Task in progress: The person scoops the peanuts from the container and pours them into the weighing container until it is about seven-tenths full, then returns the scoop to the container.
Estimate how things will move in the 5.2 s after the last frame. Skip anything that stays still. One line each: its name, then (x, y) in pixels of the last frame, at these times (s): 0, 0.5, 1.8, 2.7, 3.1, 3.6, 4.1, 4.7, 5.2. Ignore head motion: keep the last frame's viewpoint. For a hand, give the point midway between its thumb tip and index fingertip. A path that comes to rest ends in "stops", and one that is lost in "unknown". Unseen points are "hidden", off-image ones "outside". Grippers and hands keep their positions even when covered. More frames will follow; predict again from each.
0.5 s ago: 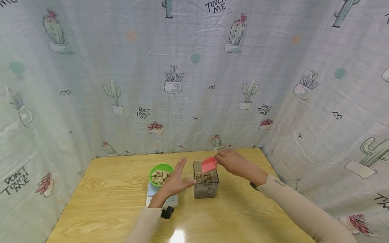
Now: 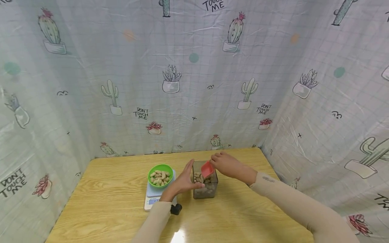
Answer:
red plastic scoop: (208, 169) (205, 173) (205, 173) (205, 169) (208, 167) (211, 163) (209, 156) (199, 151) (188, 152)
scoopful of peanuts: hidden hidden (198, 175) (198, 169) (200, 167) (205, 162) (202, 156) (192, 151) (181, 153)
left hand: (198, 172) (199, 172) (199, 172) (199, 172) (199, 173) (198, 170) (192, 162) (177, 161) (162, 163)
right hand: (213, 166) (208, 168) (209, 172) (210, 169) (214, 168) (218, 163) (216, 156) (205, 152) (194, 153)

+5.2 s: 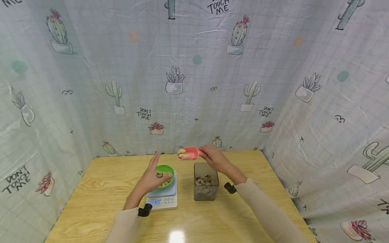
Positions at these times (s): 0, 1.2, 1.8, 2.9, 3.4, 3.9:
red plastic scoop: (190, 153) (173, 164) (171, 168) (178, 155) (196, 158) (208, 167)
scoopful of peanuts: (183, 153) (167, 166) (165, 171) hidden hidden hidden
left hand: (164, 163) (157, 175) (158, 176) (155, 167) (157, 159) (164, 160)
right hand: (196, 154) (178, 164) (174, 166) (184, 154) (204, 157) (215, 166)

